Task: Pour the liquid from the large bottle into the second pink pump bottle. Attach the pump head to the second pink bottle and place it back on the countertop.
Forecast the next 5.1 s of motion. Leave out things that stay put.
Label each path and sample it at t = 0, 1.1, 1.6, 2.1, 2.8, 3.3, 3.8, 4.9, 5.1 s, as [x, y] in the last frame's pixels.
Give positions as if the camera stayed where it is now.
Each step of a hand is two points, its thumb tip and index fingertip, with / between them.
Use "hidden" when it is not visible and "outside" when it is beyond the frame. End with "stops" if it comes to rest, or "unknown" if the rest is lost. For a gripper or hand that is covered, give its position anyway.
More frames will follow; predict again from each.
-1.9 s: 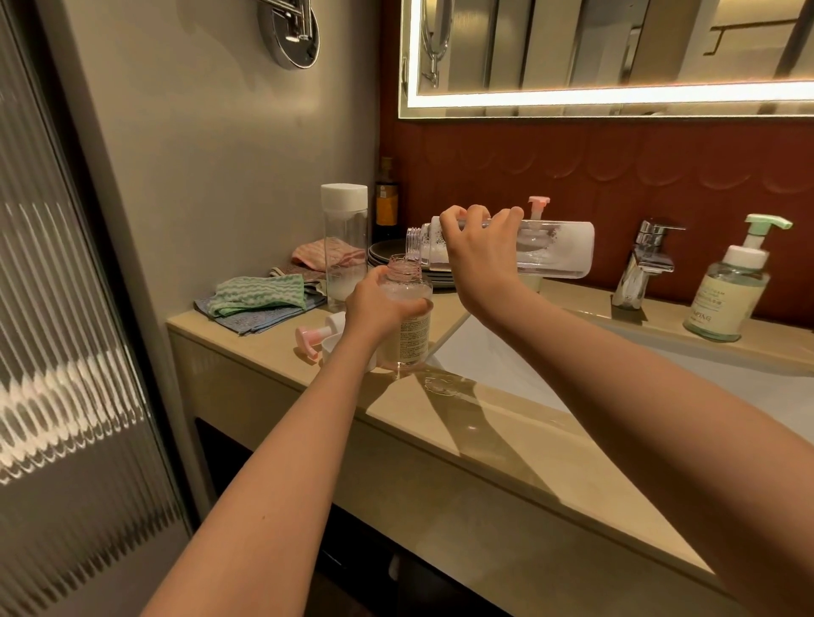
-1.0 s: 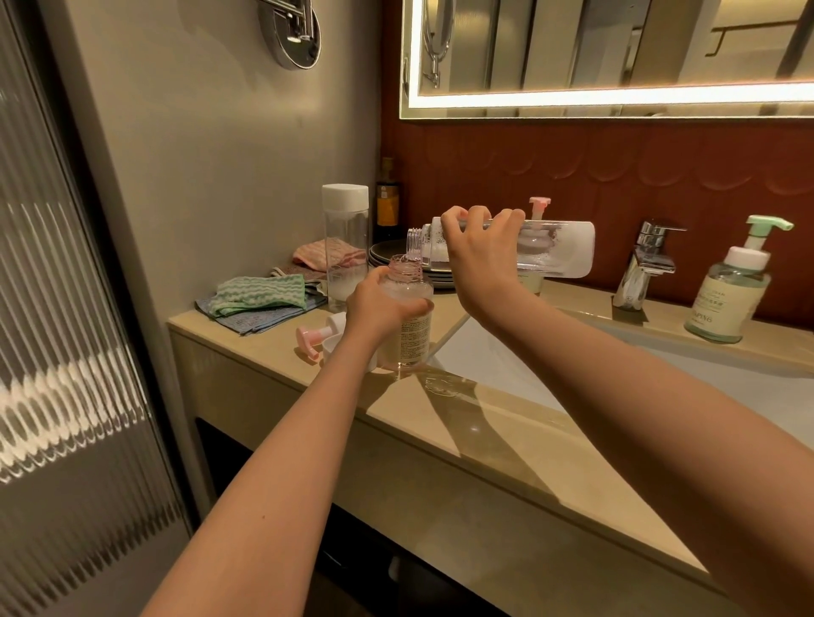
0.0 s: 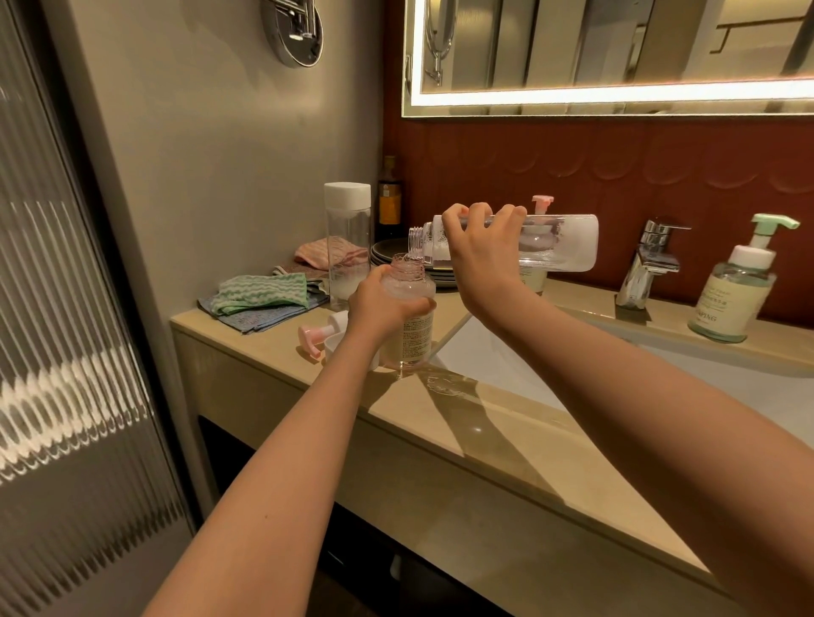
large clear square bottle: [507, 243] [507, 242] [507, 242] [508, 243] [506, 249] [465, 275] [437, 262] [440, 251] [440, 251]
pink and white pump head: [322, 335] [322, 335] [322, 335] [322, 335] [322, 335] [322, 335] [323, 338] [284, 208] [314, 187]
left hand: [433, 298]/[387, 264] [433, 298]/[392, 265] [433, 298]/[392, 265] [434, 298]/[392, 265] [440, 296]/[397, 263] [365, 295]/[365, 262] [364, 317]/[351, 320] [278, 242]/[308, 209] [281, 237]/[325, 211]
right hand: [469, 265]/[462, 206] [468, 263]/[463, 205] [467, 264]/[461, 205] [468, 264]/[463, 205] [476, 256]/[467, 210] [435, 267]/[479, 237] [415, 258]/[461, 233] [377, 307]/[428, 274] [378, 308]/[427, 276]

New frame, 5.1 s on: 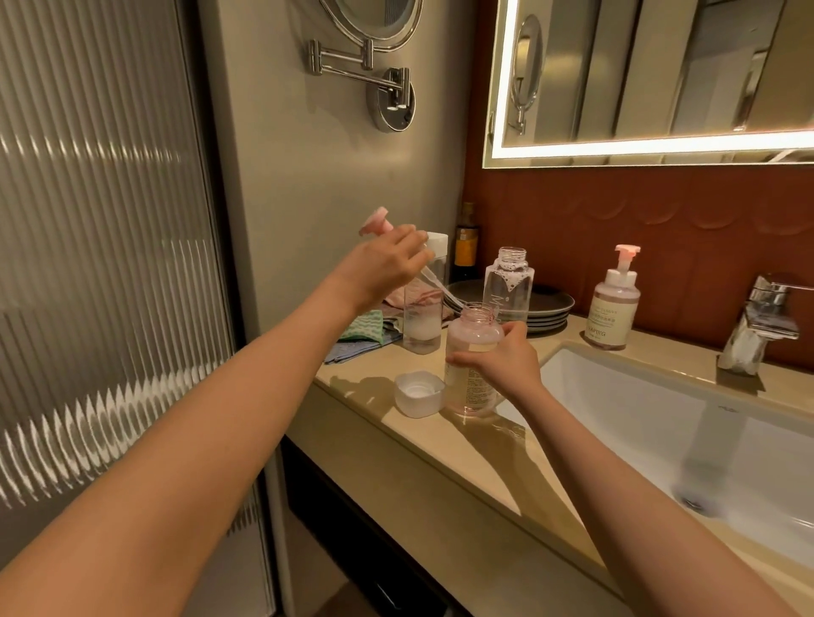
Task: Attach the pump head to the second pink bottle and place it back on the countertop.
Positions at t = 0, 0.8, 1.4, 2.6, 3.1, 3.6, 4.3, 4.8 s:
pink and white pump head: [397, 244] [485, 275] [485, 293] stops
left hand: [365, 284]/[404, 262] [468, 310]/[528, 294] [499, 296]/[476, 291] [487, 295]/[472, 268] [495, 303]/[464, 275] [518, 290]/[480, 269] [506, 302]/[463, 255] [495, 321]/[475, 272]

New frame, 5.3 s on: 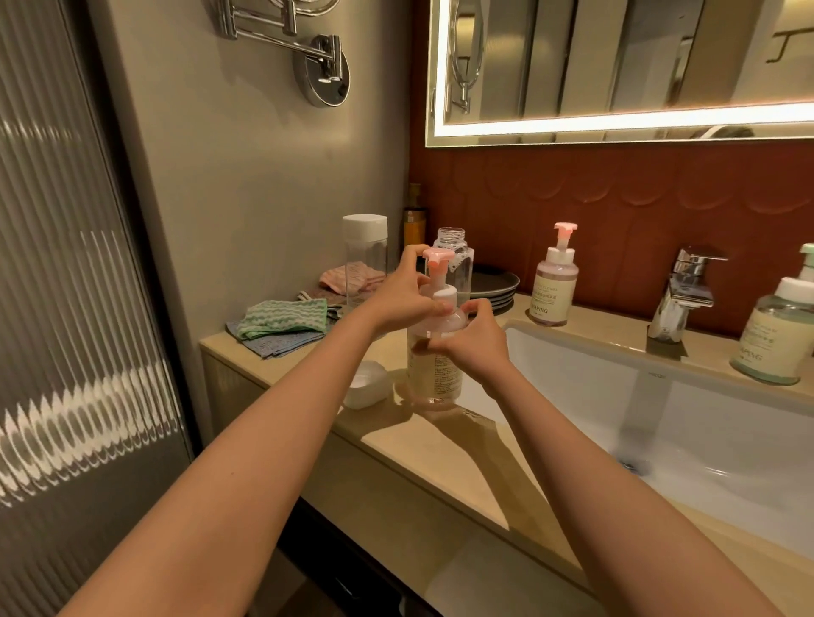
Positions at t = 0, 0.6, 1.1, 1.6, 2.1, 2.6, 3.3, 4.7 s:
large clear square bottle: [455, 274] [455, 274] [455, 274] [455, 274] [455, 274] [435, 297] [410, 309] [412, 317]
pink soap bottle with cream label: [435, 359] [566, 335] [610, 305] stops
pink and white pump head: [439, 279] [580, 267] [623, 255] stops
white square bottle cap: [366, 384] [366, 384] [366, 384] [366, 384] [366, 384] [366, 384] [363, 313] [421, 242]
left hand: [452, 308]/[435, 253] [546, 285]/[538, 310] [593, 275]/[599, 288] [586, 268]/[585, 288] [484, 270]/[498, 291] [406, 345]/[392, 326] [374, 311]/[366, 310] [426, 243]/[423, 241]
right hand: [412, 341]/[455, 304] [546, 306]/[604, 301] [589, 286]/[636, 285] [602, 296]/[635, 288] [511, 293]/[519, 276] [415, 284]/[463, 271] [386, 295]/[428, 281] [387, 307]/[426, 287]

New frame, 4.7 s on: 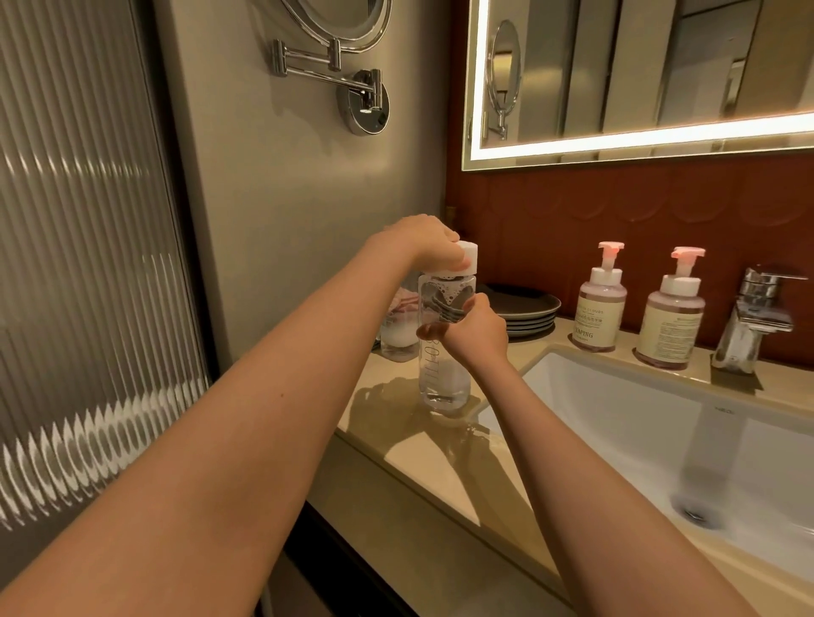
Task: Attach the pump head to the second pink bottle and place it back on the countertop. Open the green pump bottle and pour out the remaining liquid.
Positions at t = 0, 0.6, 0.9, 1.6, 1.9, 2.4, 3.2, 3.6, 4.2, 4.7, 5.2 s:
large clear square bottle: [445, 333] [447, 336] [447, 334] [443, 335] [462, 328] [458, 303] [448, 296] [448, 296] [448, 296] hidden hidden
white square bottle cap: [455, 258] [454, 262] [452, 263] [444, 266] [467, 262] [467, 254] [439, 245] [439, 245] hidden hidden hidden
left hand: [461, 258]/[458, 257] [493, 205]/[475, 218] [466, 261]/[475, 248] [474, 270]/[484, 259] [480, 264]/[505, 245] [468, 254]/[489, 230] [490, 253]/[513, 236] [654, 282]/[660, 267] outside outside outside
right hand: [419, 324]/[460, 305] [420, 326]/[463, 309] [420, 326]/[462, 308] [420, 334]/[452, 305] [435, 320]/[474, 301] [450, 308]/[475, 292] [484, 307]/[507, 293] [654, 314]/[665, 311] outside outside outside

